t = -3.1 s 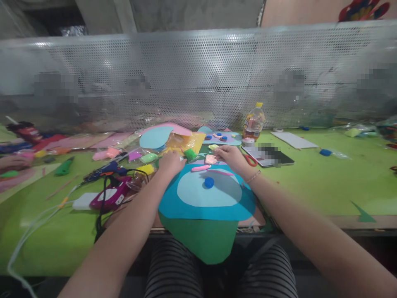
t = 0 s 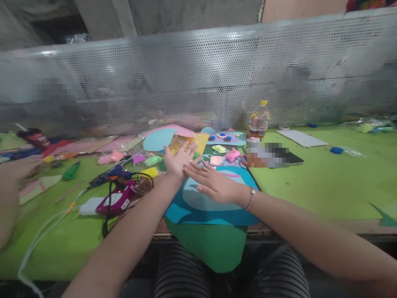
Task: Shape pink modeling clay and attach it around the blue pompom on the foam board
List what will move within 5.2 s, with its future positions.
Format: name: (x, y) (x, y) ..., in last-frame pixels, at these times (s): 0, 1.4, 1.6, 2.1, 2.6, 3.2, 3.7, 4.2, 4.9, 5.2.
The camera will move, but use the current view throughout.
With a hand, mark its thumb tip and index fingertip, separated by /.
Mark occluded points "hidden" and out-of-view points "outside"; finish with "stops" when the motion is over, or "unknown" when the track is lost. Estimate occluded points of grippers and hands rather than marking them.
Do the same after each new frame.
left hand: (165, 146)/(189, 139) (182, 151)/(198, 145) (172, 148)/(193, 140) (171, 153)/(193, 147) (203, 164)/(202, 167) (203, 162)/(201, 163) (203, 160)/(200, 156) (194, 154)/(195, 152) (200, 158)/(200, 157) (204, 163)/(203, 165)
right hand: (195, 191)/(183, 170) (192, 196)/(181, 170) (194, 196)/(180, 171) (196, 178)/(184, 168) (211, 179)/(208, 179) (213, 190)/(207, 186) (210, 206)/(200, 196) (210, 211)/(194, 196) (205, 215)/(191, 194) (199, 190)/(206, 187)

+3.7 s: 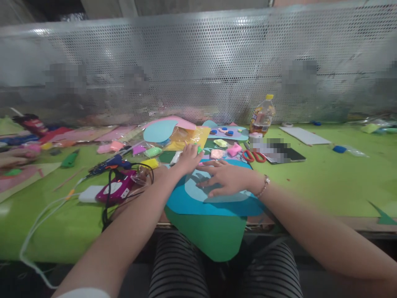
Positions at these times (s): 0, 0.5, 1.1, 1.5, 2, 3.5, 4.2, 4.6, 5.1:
thick pink clay roll: (205, 163) (205, 163) (205, 163) (205, 163) hidden (199, 145) (197, 143) (197, 142) (196, 146)
left hand: (204, 153)/(201, 149) (196, 147)/(196, 145) (201, 152)/(201, 150) (205, 156)/(204, 158) unknown
right hand: (210, 198)/(200, 188) (209, 203)/(194, 188) (205, 207)/(190, 186) (199, 183)/(206, 180) (198, 188)/(205, 191) (211, 156)/(218, 166) (210, 151)/(209, 158) (210, 153)/(210, 158) (209, 155)/(212, 158)

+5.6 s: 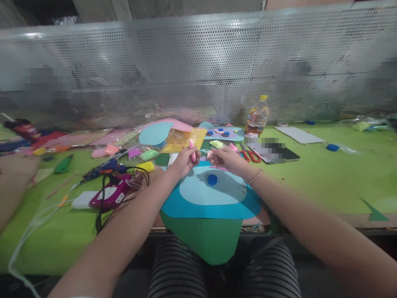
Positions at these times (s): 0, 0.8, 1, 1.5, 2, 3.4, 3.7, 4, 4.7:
thick pink clay roll: (192, 150) (200, 153) (202, 154) (206, 157) stops
left hand: (199, 148)/(193, 156) (205, 153)/(205, 151) (207, 152)/(206, 151) (213, 158)/(210, 154) (216, 160)/(210, 155) (215, 158)/(211, 156) (211, 152)/(212, 154) (210, 151)/(210, 155) (212, 152)/(205, 155)
right hand: (209, 149)/(209, 159) (212, 151)/(211, 150) stops

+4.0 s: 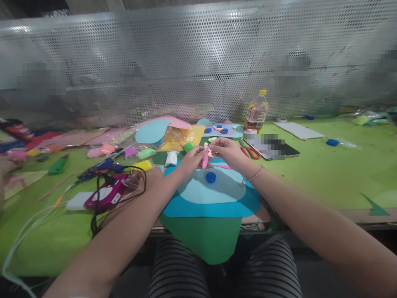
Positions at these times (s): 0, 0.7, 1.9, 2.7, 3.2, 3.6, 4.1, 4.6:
thick pink clay roll: (205, 156) (204, 156) (202, 147) (198, 147) stops
left hand: (208, 149)/(208, 152) (210, 149)/(203, 153) (210, 150)/(203, 152) (203, 147)/(197, 146) stops
right hand: (208, 148)/(212, 148) (210, 144)/(212, 146) (211, 144)/(212, 143) (210, 147)/(209, 145) (210, 147)/(202, 146) (213, 142)/(206, 142) (212, 146)/(203, 145) (210, 147)/(202, 146)

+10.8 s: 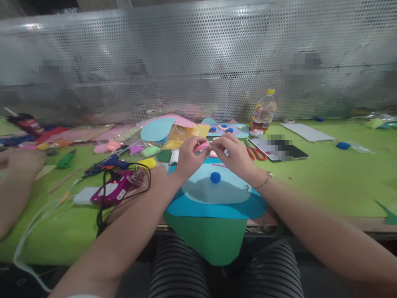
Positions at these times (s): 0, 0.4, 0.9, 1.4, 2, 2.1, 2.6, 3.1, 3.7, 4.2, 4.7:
thick pink clay roll: (202, 147) (203, 147) (203, 148) (199, 146) (193, 143) (192, 147) (194, 150) (194, 150) (201, 149) (203, 146) (204, 147)
left hand: (210, 149)/(206, 144) (211, 148)/(208, 146) (211, 149)/(207, 145) (209, 145)/(204, 145) (195, 136)/(198, 138) (193, 135)/(196, 138) (196, 137)/(199, 143) (197, 137)/(199, 147) (201, 137)/(204, 147) (213, 145)/(207, 150) (213, 149)/(204, 152)
right hand: (215, 149)/(210, 148) (215, 149)/(213, 151) (221, 144)/(220, 147) (219, 145)/(220, 142) (219, 142)/(216, 143) (219, 142)/(217, 142) (215, 146)/(215, 150) stops

